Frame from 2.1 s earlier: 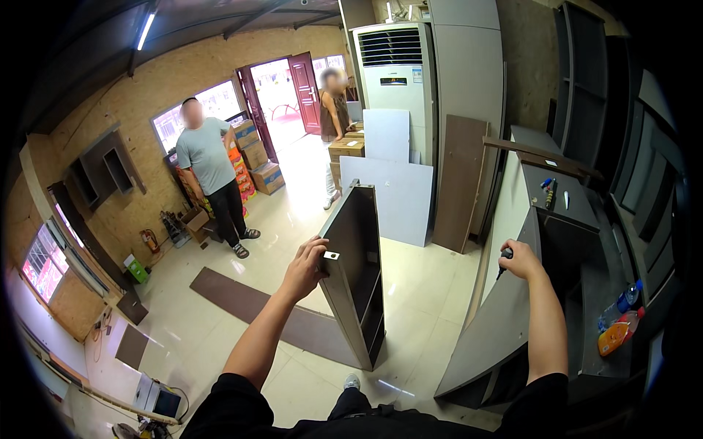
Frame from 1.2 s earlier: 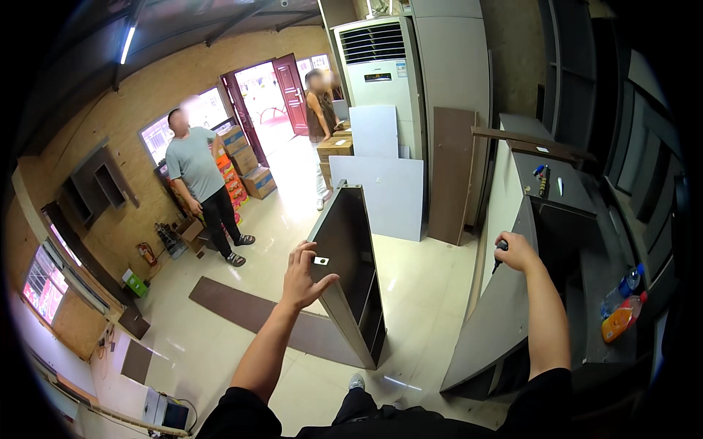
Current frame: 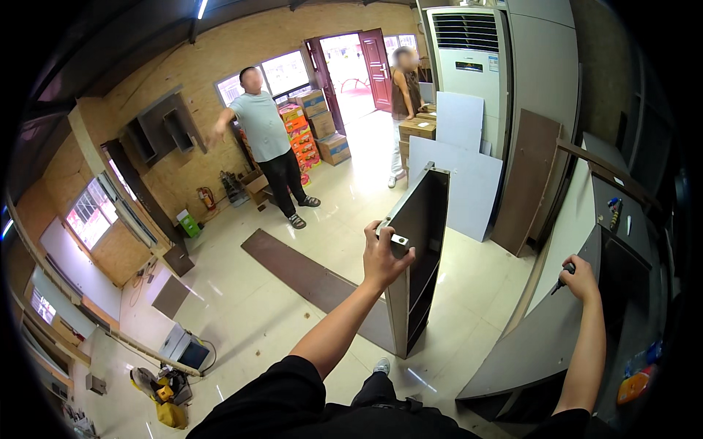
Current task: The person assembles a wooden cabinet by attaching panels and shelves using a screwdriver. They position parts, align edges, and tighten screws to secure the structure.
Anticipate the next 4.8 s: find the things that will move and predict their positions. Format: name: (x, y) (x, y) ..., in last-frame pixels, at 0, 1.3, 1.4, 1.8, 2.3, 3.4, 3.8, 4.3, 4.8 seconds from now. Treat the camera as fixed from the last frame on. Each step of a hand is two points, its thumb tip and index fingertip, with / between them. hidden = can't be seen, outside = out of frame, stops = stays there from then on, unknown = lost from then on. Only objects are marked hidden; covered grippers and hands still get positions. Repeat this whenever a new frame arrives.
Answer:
dark brown wooden cabinet frame: (420, 263) (417, 258) (417, 259) (418, 260) (419, 259) (417, 263) (417, 248) (414, 230) (411, 208)
small dark electric screwdriver: (565, 275) (565, 294) (565, 294) (566, 295) (565, 294) (483, 272) (405, 303) (420, 294) (456, 254)
left hand: (411, 249)/(393, 232) (413, 244)/(395, 231) (413, 245)/(396, 232) (412, 247)/(394, 234) (414, 249)/(392, 236) (381, 243)/(391, 231) (384, 246)/(391, 233) (393, 235)/(388, 243) (402, 249)/(397, 249)
right hand: (565, 273)/(569, 266) (565, 276)/(567, 283) (565, 276)/(567, 281) (564, 278)/(565, 280) (563, 278)/(563, 278) (480, 254)/(478, 258) (407, 277)/(418, 264) (414, 279)/(413, 275) (454, 228)/(460, 226)

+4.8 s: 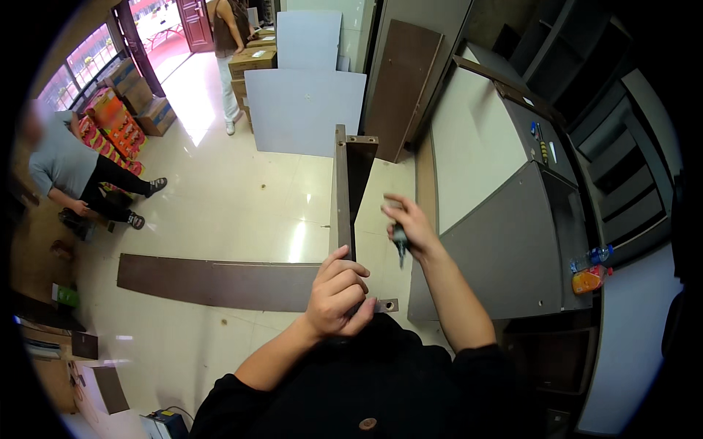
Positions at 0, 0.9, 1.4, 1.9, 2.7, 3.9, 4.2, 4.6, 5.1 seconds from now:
dark brown wooden cabinet frame: (348, 225) (345, 244) (381, 257) (409, 297) (436, 328) (452, 347) (411, 340) (429, 346) (454, 340)
left hand: (370, 297)/(362, 300) (395, 295)/(380, 309) (439, 335)/(429, 346) (444, 416)/(424, 416) (471, 419)/(459, 417) (441, 411)/(416, 385) (366, 319)/(352, 273) (401, 303)/(392, 255) (463, 247)/(460, 228)
right hand: (388, 209)/(387, 198) (390, 178)/(381, 175) (411, 183)/(401, 182) (458, 215)/(446, 214) (473, 266)/(462, 266) (422, 403)/(427, 388) (398, 398)/(401, 389) (413, 396)/(418, 388) (466, 381)/(457, 379)

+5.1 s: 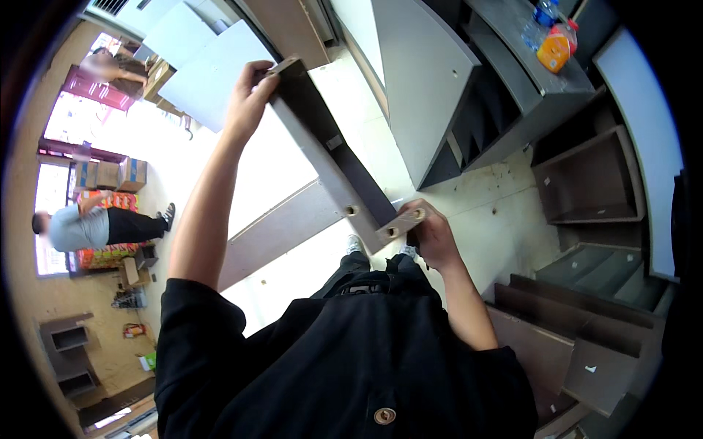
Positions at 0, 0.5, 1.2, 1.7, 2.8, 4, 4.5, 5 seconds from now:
dark brown wooden cabinet frame: (343, 165) (361, 175) (336, 214) (351, 270) (323, 324) (330, 325) (340, 330) (333, 338)
small dark electric screwdriver: hidden (457, 247) hidden hidden (385, 260) (386, 291) (391, 286) (383, 289)
left hand: (273, 77)/(271, 65) (305, 59)/(294, 57) (285, 114)/(272, 95) (281, 197)/(263, 155) (262, 334)/(236, 316) (296, 390)/(276, 368) (302, 401)/(286, 384) (286, 406)/(280, 403)
right hand: (413, 214)/(404, 215) (462, 215)/(460, 204) (404, 284)/(405, 270) (393, 335)/(381, 325) (376, 237)/(372, 250) (374, 267)/(368, 276) (379, 269)/(383, 278) (370, 271)/(377, 284)

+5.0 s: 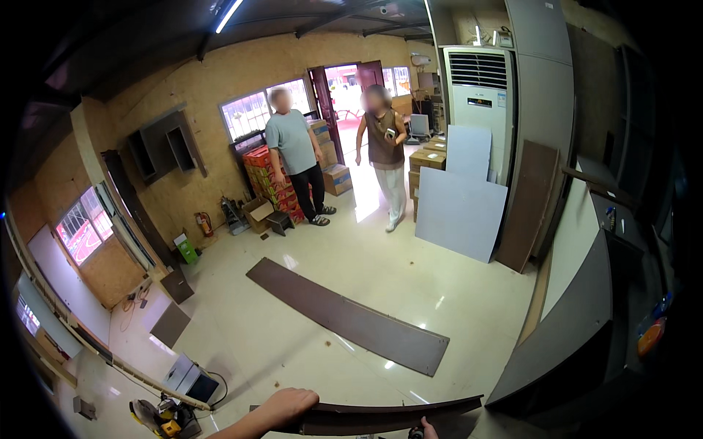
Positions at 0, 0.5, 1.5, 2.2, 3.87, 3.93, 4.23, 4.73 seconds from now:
dark brown wooden cabinet frame: (373, 418) (362, 420) outside (373, 434) (387, 422) (389, 420) (400, 419) (407, 409)
small dark electric screwdriver: (416, 432) (399, 438) outside outside hidden hidden (346, 409) (395, 428)
left hand: (309, 409)/(312, 403) (281, 409)/(286, 404) (300, 412)/(304, 410) (280, 393)/(290, 386) (333, 394)/(338, 386) (337, 399)/(346, 387) (341, 391)/(357, 381) (347, 381)/(364, 372)
right hand: (425, 415)/(420, 426) (407, 422)/(398, 434) outside (396, 436)/outside (365, 408)/(361, 414) (363, 405)/(358, 410) (359, 396)/(355, 401) (405, 414)/(402, 415)

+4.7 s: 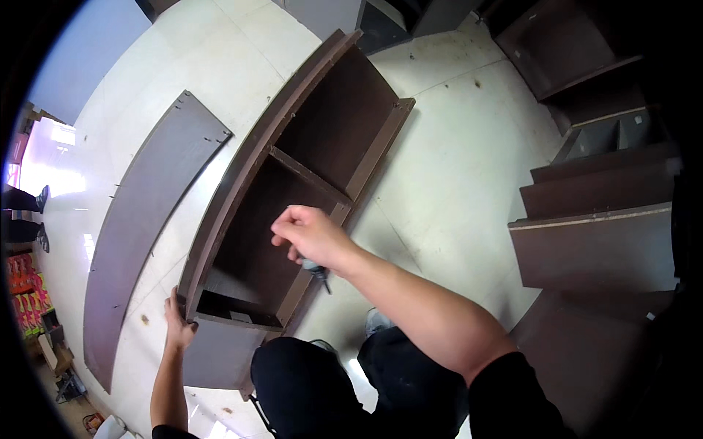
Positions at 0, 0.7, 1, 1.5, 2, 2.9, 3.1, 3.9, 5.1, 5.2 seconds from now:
dark brown wooden cabinet frame: (283, 209) (267, 196) (272, 199) (288, 205) (286, 179) stops
small dark electric screwdriver: (314, 267) (366, 316) (425, 298) (473, 256) hidden hidden (416, 185) hidden (440, 96) (441, 99)
bunch of small metal cam locks: hidden hidden hidden hidden hidden (392, 91) (391, 95) (421, 111) (421, 65) (420, 67)
left hand: (192, 325)/(174, 287) (188, 297)/(187, 268) (189, 299)/(192, 270) (196, 295)/(198, 278) (329, 206)/(320, 182) (383, 114)/(384, 111) (384, 110)/(378, 111) (402, 115)/(405, 122) (322, 293)/(312, 293) (320, 289)/(311, 289)
right hand: (273, 230)/(275, 235) (328, 272)/(327, 274) (401, 260)/(396, 263) (454, 218)/(451, 219) (449, 148)/(451, 140) (426, 128)/(428, 131) (403, 162)/(402, 168) (407, 128)/(407, 120) (423, 77)/(430, 71) (425, 80)/(432, 75)

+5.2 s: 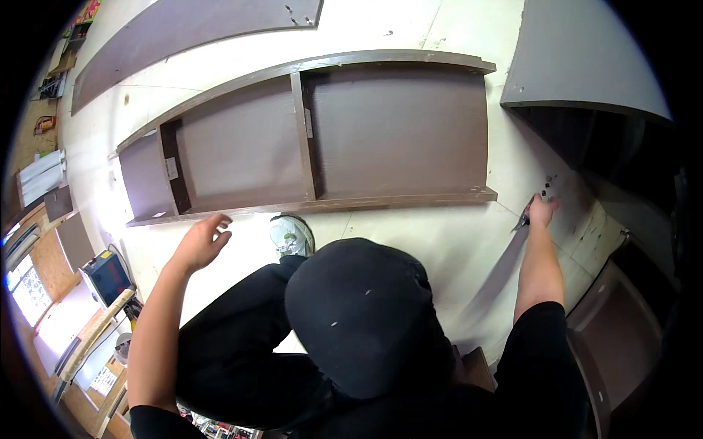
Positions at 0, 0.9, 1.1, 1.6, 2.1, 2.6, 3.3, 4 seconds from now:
dark brown wooden cabinet frame: (304, 143) (316, 138) (315, 141) (301, 145) (277, 145) (292, 145) (319, 141) (315, 143)
small dark electric screwdriver: (523, 219) (500, 265) (492, 279) (427, 171) (302, 150) (462, 153) (494, 165) (486, 163)
left hand: (227, 238)/(225, 226) (300, 219)/(303, 202) (298, 222)/(300, 203) (307, 218)/(306, 199) (307, 238)/(310, 242) (294, 203)/(310, 204) stops
right hand: (537, 193)/(546, 198) (458, 303)/(462, 307) (490, 265)/(496, 272) (417, 173)/(427, 165) (296, 157)/(300, 142) (456, 155)/(458, 145) (484, 167)/(497, 160) (476, 161)/(491, 158)

